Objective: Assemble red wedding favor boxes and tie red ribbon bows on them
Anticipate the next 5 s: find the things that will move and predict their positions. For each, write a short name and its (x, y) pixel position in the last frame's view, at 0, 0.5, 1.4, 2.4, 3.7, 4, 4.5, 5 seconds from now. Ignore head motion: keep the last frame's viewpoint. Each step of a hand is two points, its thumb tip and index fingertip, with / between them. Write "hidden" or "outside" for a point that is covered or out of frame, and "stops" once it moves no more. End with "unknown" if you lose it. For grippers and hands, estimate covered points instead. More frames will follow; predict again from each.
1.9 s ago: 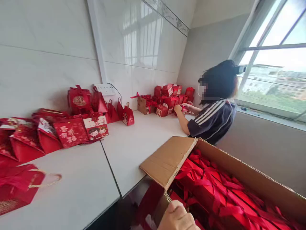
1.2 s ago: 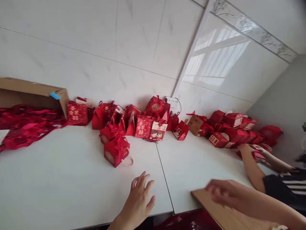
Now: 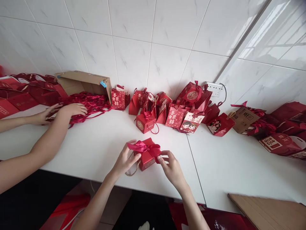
red favor box with ribbon bow and gold rope handle: (147, 154) (150, 158) (154, 161) (157, 161) (157, 166) stops
left hand: (140, 153)/(138, 143) (143, 157)/(134, 167) (156, 115)/(168, 116) (140, 152)/(141, 155) (152, 156)/(142, 163) (152, 157)/(143, 164) (150, 156)/(143, 164) (148, 158)/(141, 164)
right hand: (158, 156)/(158, 156) (161, 155)/(163, 164) (196, 121)/(170, 120) (154, 171)/(163, 177) (168, 165)/(174, 175) (170, 164)/(170, 168) (171, 161)/(173, 170) (171, 164)/(173, 174)

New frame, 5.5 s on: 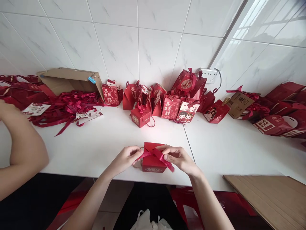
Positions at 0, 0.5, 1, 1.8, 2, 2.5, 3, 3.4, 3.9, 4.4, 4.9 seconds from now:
left hand: (144, 150)/(137, 160) (148, 153)/(146, 153) (152, 148)/(150, 152) (150, 145)/(148, 150) (146, 151)/(142, 155) (151, 144)/(154, 150) (149, 147)/(150, 149) (150, 149)/(152, 152) (152, 151)/(153, 154) (151, 148)/(153, 157) (151, 146)/(151, 159)
right hand: (164, 155)/(162, 159) (157, 148)/(155, 153) (153, 150)/(150, 151) (153, 148)/(153, 149) (153, 148)/(152, 145) (154, 149)/(150, 151) (154, 149)/(152, 150) (155, 148)/(153, 150) (156, 148)/(154, 151) (160, 148)/(154, 147) (158, 153)/(156, 154)

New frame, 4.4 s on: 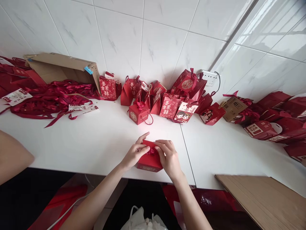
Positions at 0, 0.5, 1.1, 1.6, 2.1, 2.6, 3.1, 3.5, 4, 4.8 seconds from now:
left hand: (149, 146)/(150, 155) (149, 145)/(148, 157) (144, 151)/(145, 152) (145, 155)/(144, 160) (145, 152)/(141, 159) (143, 149)/(139, 157) (145, 152)/(139, 158) (143, 153)/(143, 154) (144, 152)/(152, 155) (144, 152)/(156, 146)
right hand: (158, 147)/(152, 146) (156, 151)/(154, 152) (169, 154)/(163, 155) (156, 150)/(162, 163) (155, 153)/(161, 163) (160, 153)/(163, 159) (146, 141)/(147, 142) (146, 138)/(147, 140) (164, 154)/(166, 164) (156, 134)/(159, 138)

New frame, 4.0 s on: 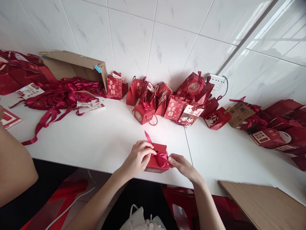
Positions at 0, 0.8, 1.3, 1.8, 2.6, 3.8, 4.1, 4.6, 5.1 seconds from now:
red favor box with ribbon bow and gold rope handle: (157, 159) (156, 159) (156, 157) (156, 156) (157, 157) (150, 160) stops
left hand: (149, 152)/(156, 156) (148, 152)/(160, 147) (149, 151)/(158, 146) (149, 150)/(142, 158) (148, 152)/(142, 156) (142, 161)/(133, 172) (149, 182)/(146, 195) (127, 155)/(128, 158) (150, 151)/(151, 152)
right hand: (168, 155)/(169, 165) (161, 134)/(163, 139) (161, 161)/(169, 171) (165, 153)/(168, 160) (172, 152)/(170, 156) (154, 170)/(154, 160) (154, 170)/(154, 161) (148, 182)/(154, 162) (152, 176)/(151, 177)

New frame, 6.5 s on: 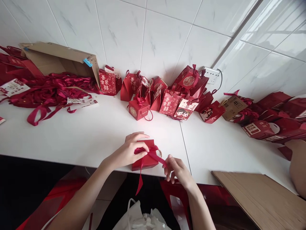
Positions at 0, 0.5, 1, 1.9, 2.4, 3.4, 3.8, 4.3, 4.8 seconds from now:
red favor box with ribbon bow and gold rope handle: (145, 155) (147, 155) (146, 155) (145, 155) (145, 155) (145, 155) (145, 155) (152, 153) (208, 192)
left hand: (146, 152)/(147, 153) (146, 154)/(150, 155) (146, 153)/(149, 154) (135, 146)/(129, 157) (136, 150)/(140, 149) (138, 145)/(130, 154) (133, 144)/(129, 155) (146, 154)/(144, 157) (206, 220)/outside
right hand: (168, 153)/(166, 168) (153, 170)/(154, 182) (155, 179)/(157, 187) (155, 145)/(157, 153) (148, 172)/(153, 139) (155, 144)/(159, 154) (163, 145)/(163, 155) (152, 168)/(164, 138) (194, 205)/(250, 191)

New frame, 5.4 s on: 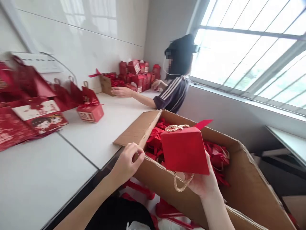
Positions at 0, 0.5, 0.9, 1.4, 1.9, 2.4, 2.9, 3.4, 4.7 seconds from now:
red favor box with ribbon bow and gold rope handle: (185, 151) (226, 151) (229, 165) (216, 168) (193, 159) hidden hidden hidden hidden
red favor box with gold characters, cream label and bow: (90, 112) (90, 112) (90, 112) (90, 112) (90, 112) (74, 118) outside outside outside
left hand: (142, 152)/(141, 157) (157, 156)/(152, 163) (156, 156)/(151, 163) (157, 156)/(151, 163) (156, 161)/(157, 163) (74, 180)/(80, 174) outside outside outside
right hand: (200, 147)/(178, 147) (222, 161)/(241, 143) (234, 177)/(240, 155) (225, 180)/(222, 158) (199, 166)/(191, 152) (92, 119)/(92, 107) (49, 160)/(20, 141) (35, 201)/(38, 185) (15, 195)/(45, 190)

